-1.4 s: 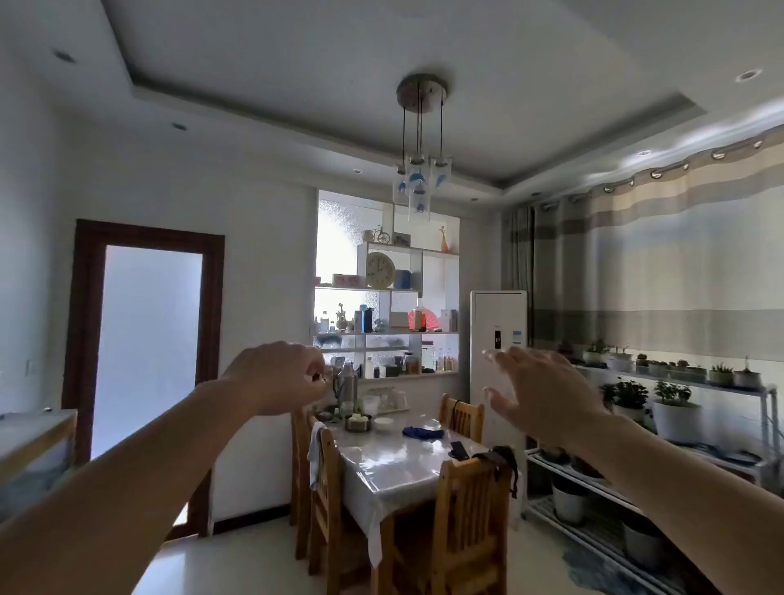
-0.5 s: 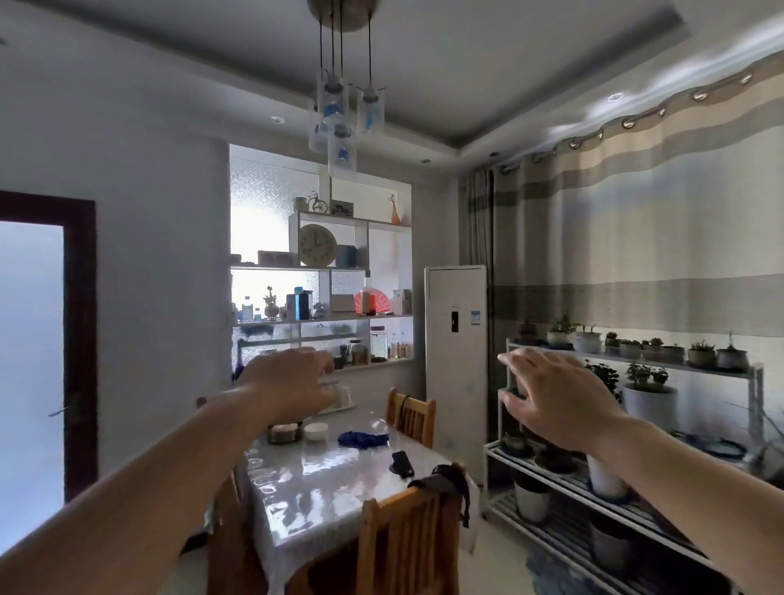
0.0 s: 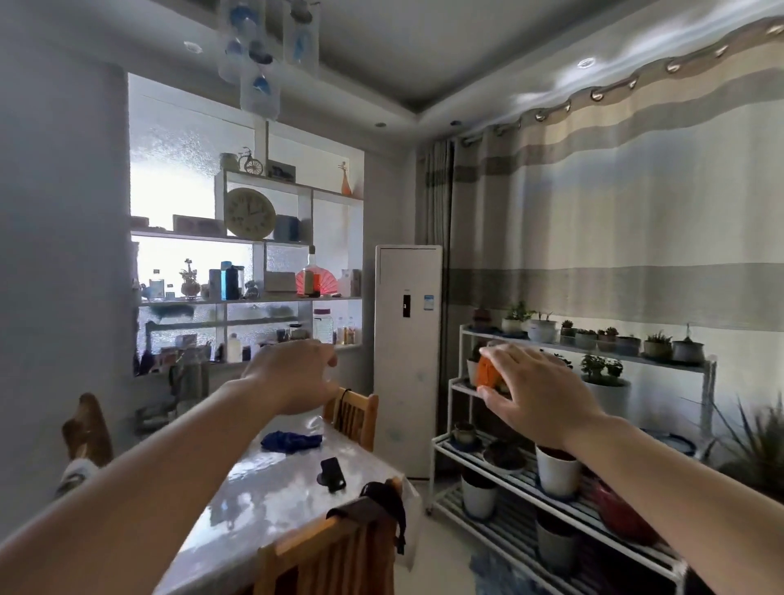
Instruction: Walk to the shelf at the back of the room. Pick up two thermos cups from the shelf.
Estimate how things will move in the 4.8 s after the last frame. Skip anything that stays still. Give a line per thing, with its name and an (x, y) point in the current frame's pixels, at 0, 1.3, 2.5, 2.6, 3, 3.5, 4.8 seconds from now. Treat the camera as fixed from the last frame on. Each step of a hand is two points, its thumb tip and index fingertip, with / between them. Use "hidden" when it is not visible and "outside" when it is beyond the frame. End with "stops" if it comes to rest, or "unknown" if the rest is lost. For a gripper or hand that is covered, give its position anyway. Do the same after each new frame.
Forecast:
left hand: (342, 377)/(338, 355) (431, 319)/(426, 315) (373, 309)/(369, 307) (369, 307)/(364, 304) (351, 302)/(346, 301) (321, 302)/(317, 301) (260, 293)/(253, 291)
right hand: (475, 385)/(479, 343) (478, 314)/(476, 300) (406, 306)/(403, 297) (401, 304)/(398, 296) (379, 299)/(376, 293) (346, 301)/(341, 294) (275, 293)/(270, 286)

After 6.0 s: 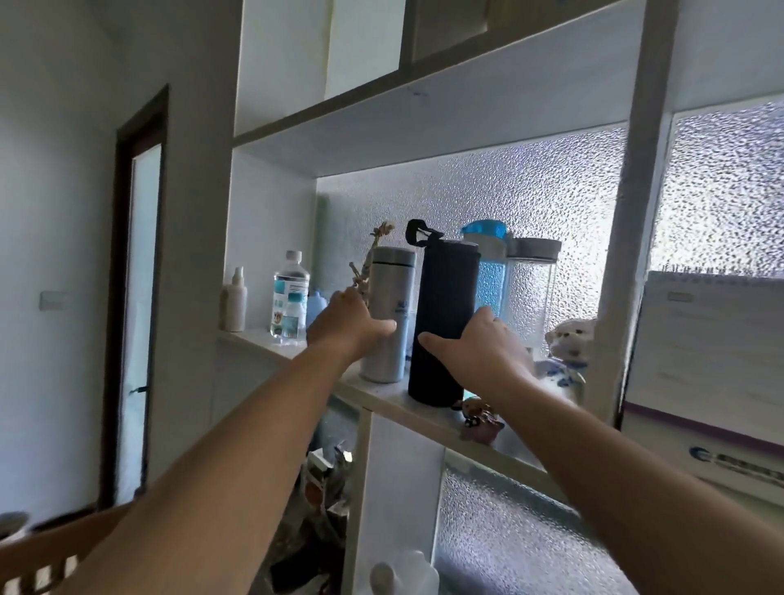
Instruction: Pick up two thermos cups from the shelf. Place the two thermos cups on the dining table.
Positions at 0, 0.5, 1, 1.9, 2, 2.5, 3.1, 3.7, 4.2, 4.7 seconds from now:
white thermos cup: (388, 314) (387, 313) (319, 286) hidden hidden hidden hidden hidden hidden hidden
black thermos cup: (443, 323) (443, 321) (432, 293) outside outside outside outside outside outside outside
left hand: (395, 321)/(363, 302) (404, 327)/(368, 308) (344, 298)/(300, 284) unknown
right hand: (425, 329)/(472, 323) (418, 335)/(462, 329) (402, 316)/(450, 295) outside outside outside outside outside outside outside

